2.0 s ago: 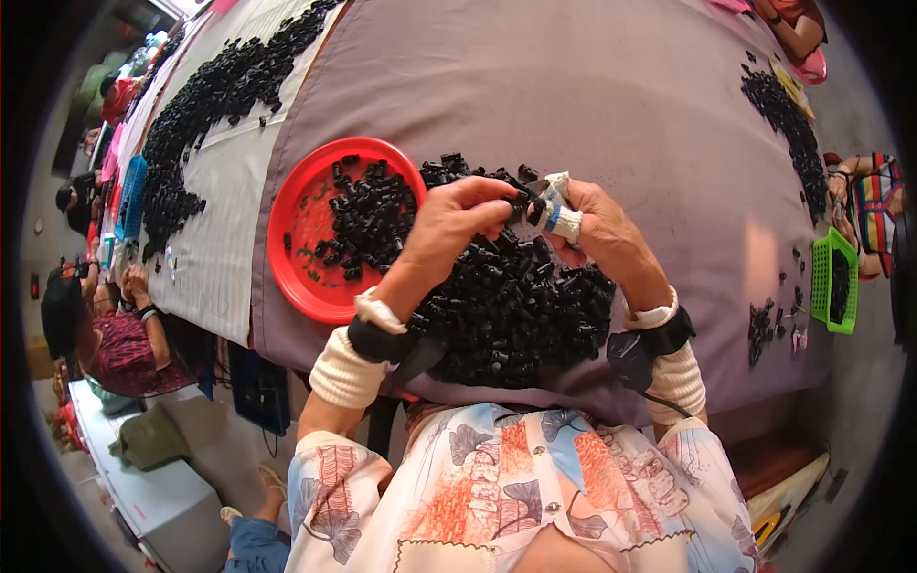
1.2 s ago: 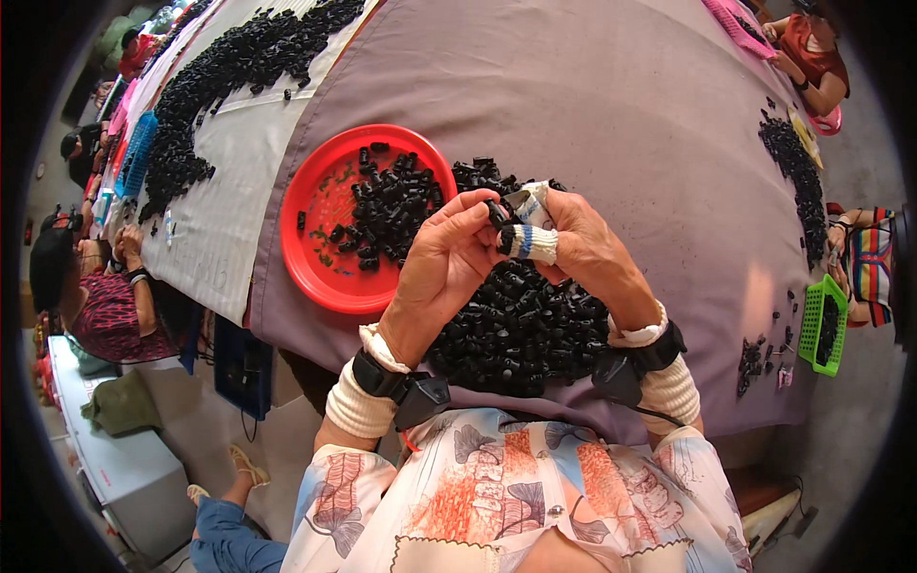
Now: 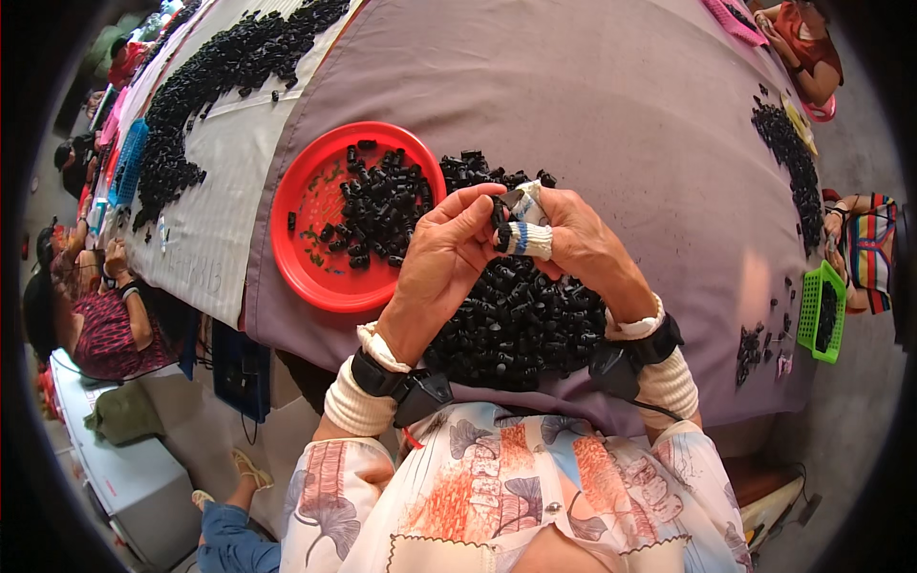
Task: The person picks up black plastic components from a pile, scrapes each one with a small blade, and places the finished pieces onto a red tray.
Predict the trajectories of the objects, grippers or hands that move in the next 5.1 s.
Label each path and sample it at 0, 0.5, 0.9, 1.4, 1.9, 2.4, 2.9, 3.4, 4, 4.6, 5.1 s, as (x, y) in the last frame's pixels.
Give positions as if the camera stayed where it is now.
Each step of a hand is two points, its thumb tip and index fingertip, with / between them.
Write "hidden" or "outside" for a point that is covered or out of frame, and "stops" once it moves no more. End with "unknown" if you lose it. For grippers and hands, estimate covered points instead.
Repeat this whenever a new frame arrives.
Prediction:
small metal blade: (512, 199) (507, 203) (508, 209) (513, 198) (511, 202) (509, 208) (518, 195) (518, 196) (506, 209) (541, 177) (554, 189)
left hand: (478, 195)/(500, 186) (479, 195)/(501, 188) (485, 202)/(507, 195) (481, 198)/(504, 191) (480, 198)/(505, 191) (485, 202)/(507, 195) (480, 196)/(500, 189) (483, 197)/(502, 189) (483, 197)/(504, 191) (467, 223)/(469, 213) (504, 233)/(503, 222)
right hand: (501, 231)/(518, 236) (506, 238)/(518, 243) (508, 238)/(522, 243) (507, 235)/(515, 242) (503, 238)/(517, 238) (508, 245)/(524, 239) (505, 231)/(509, 233) (508, 235)/(519, 232) (506, 241)/(522, 235) (543, 208)/(556, 220) (553, 215)/(563, 228)

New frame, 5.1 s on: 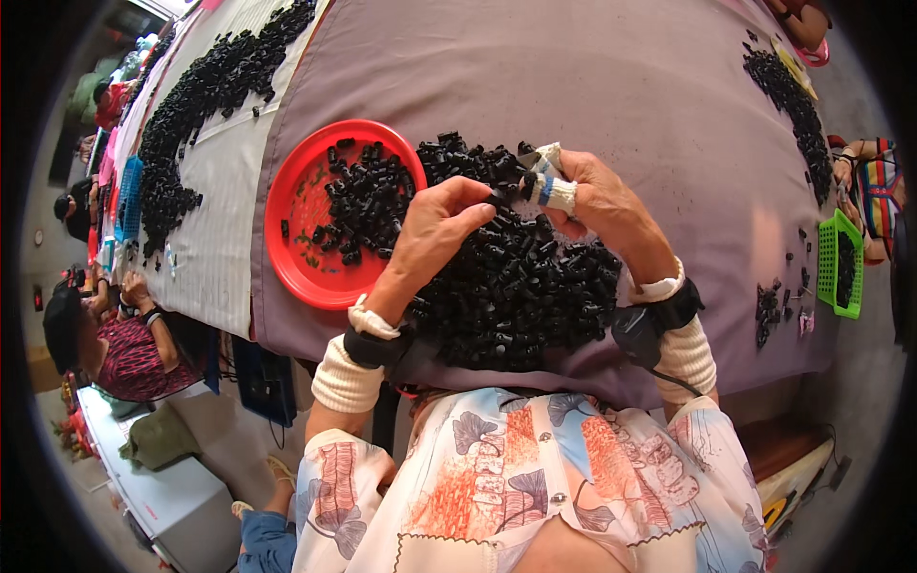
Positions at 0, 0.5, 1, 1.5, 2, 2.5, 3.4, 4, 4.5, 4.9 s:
small metal blade: (529, 159) (502, 163) (501, 163) (491, 171) (488, 175) (483, 183) (484, 177) (482, 183) (486, 172) (482, 179)
black plastic component: (494, 202) (485, 197) (481, 194) (470, 190) stops
left hand: (489, 211)/(488, 200) (472, 208)/(471, 189) (457, 193)/(467, 173) (446, 188)/(466, 169) (448, 184)/(474, 168) (454, 183)/(477, 168) (451, 181)/(475, 165) (455, 182)/(476, 169) (447, 180)/(471, 164) (447, 184)/(470, 167)
right hand: (531, 186)/(545, 198) (509, 193)/(523, 206) (505, 195)/(516, 207) (491, 199)/(503, 212) (488, 216)/(507, 211) (482, 223)/(505, 215) (480, 221)/(500, 213) (477, 224)/(506, 214) (493, 213)/(497, 210) (479, 223)/(504, 216)

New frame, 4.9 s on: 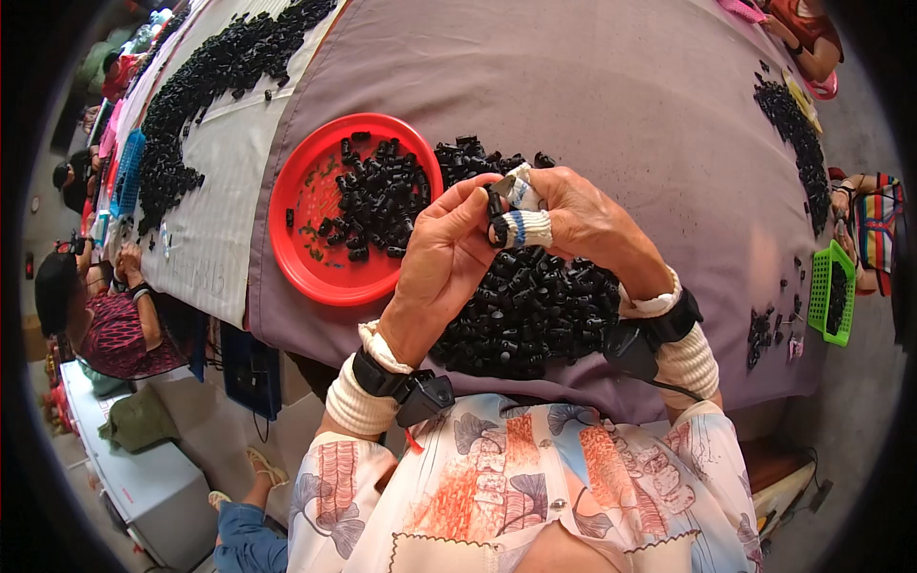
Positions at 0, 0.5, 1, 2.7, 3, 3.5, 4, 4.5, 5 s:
small metal blade: (504, 186) (503, 192) (512, 175) (531, 168) (548, 176) (523, 188) (513, 185) (530, 170) (518, 186)
black plastic component: hidden hidden hidden hidden hidden (478, 208) (490, 204) (507, 216) (499, 205)
left hand: (470, 188)/(494, 173) (479, 190)/(497, 177) (471, 181)/(495, 166) (451, 225)/(455, 210) (505, 263)/(517, 247) (451, 192)/(469, 188) (463, 191)/(485, 177) (493, 224)/(507, 192) (475, 195)/(495, 177)
right hand: (498, 229)/(522, 224) (501, 232)/(524, 224) (504, 211)/(516, 218) (532, 194)/(547, 210) (548, 206)/(560, 220) (515, 227)/(520, 220) (504, 227)/(512, 219) (520, 202)/(528, 201) (506, 225)/(522, 222)

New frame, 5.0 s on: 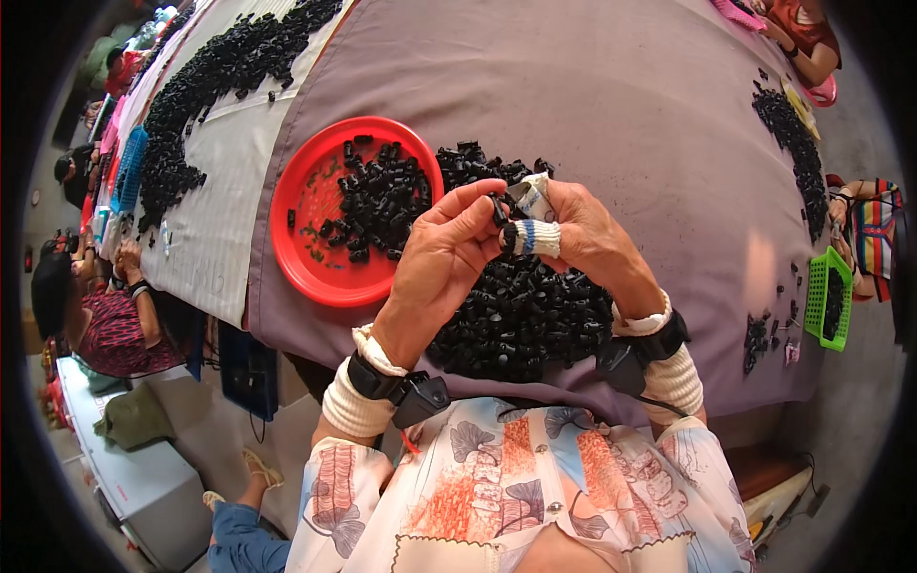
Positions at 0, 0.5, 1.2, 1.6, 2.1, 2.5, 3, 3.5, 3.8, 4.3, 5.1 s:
small metal blade: (519, 191) (513, 195) (508, 205) (507, 207) (511, 192) stops

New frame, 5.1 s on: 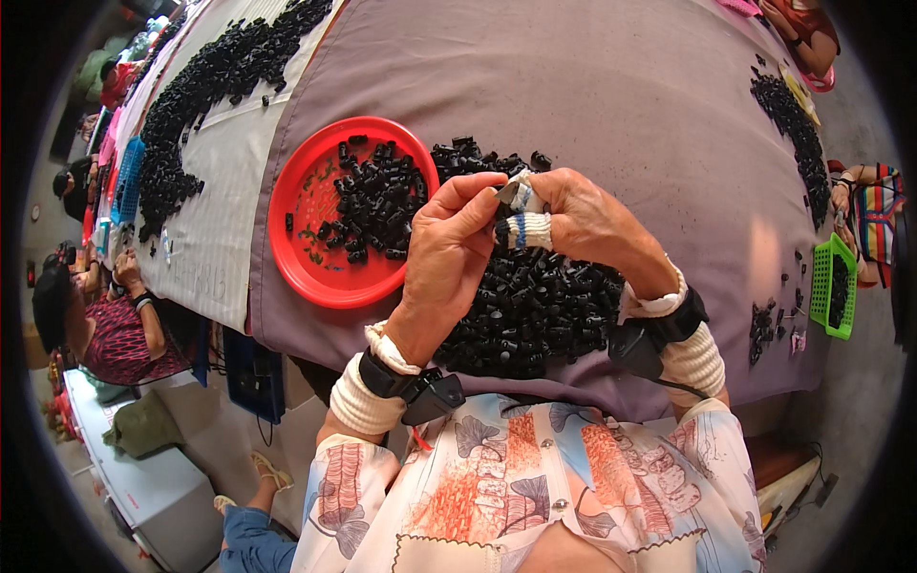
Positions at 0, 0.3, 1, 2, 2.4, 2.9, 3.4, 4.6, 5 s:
small metal blade: (509, 192) (513, 197) (523, 180) (544, 158) (568, 162) (566, 170) (531, 155) (539, 129) (537, 139)
black plastic component: (503, 211) (507, 214) (505, 200) (420, 196) hidden hidden hidden hidden hidden
black plastic component: hidden hidden hidden hidden hidden hidden (473, 184) (505, 179) (486, 180)
left hand: (486, 189)/(498, 177) (490, 193)/(502, 181) (489, 193)/(501, 175) (403, 177)/(412, 165) (493, 253)/(492, 237) (519, 271)/(513, 257) (443, 175)/(465, 158) (484, 175)/(500, 166) (460, 175)/(487, 154)
right hand: (508, 232)/(528, 224) (516, 236)/(533, 230) (511, 222)/(529, 222) (536, 190)/(548, 204) (560, 191)/(575, 201) (555, 200)/(573, 211) (511, 194)/(513, 182) (518, 170)/(523, 162) (519, 172)/(529, 172)

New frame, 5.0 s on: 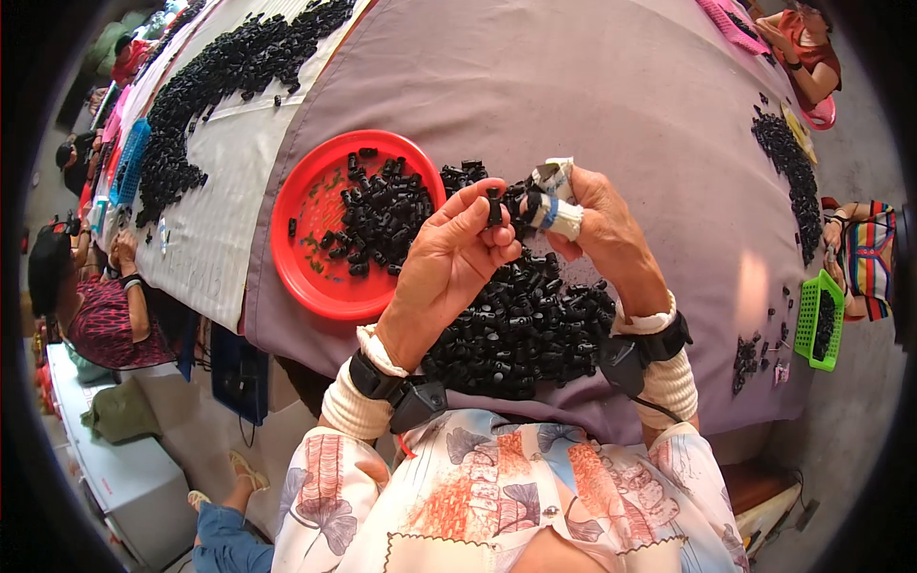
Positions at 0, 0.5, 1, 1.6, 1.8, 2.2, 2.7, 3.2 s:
small metal blade: (546, 172) (515, 199) (510, 206) (509, 217) (510, 206) (507, 209) (505, 220) (512, 202)
black plastic component: (494, 208) (493, 212) (502, 221) (501, 232) (501, 222) (499, 225) (498, 236) (495, 222)
left hand: (471, 200)/(497, 182) (472, 203)/(493, 183) (480, 206)/(503, 191) (487, 207)/(509, 198) (483, 203)/(503, 194) (480, 205)/(500, 197) (487, 210)/(502, 202) (473, 205)/(494, 193)
right hand: (527, 202)/(535, 202) (506, 239)/(521, 229) (508, 243)/(524, 233) (504, 248)/(522, 244) (505, 246)/(526, 241) (497, 250)/(524, 237) (500, 260)/(525, 245) (497, 245)/(523, 233)

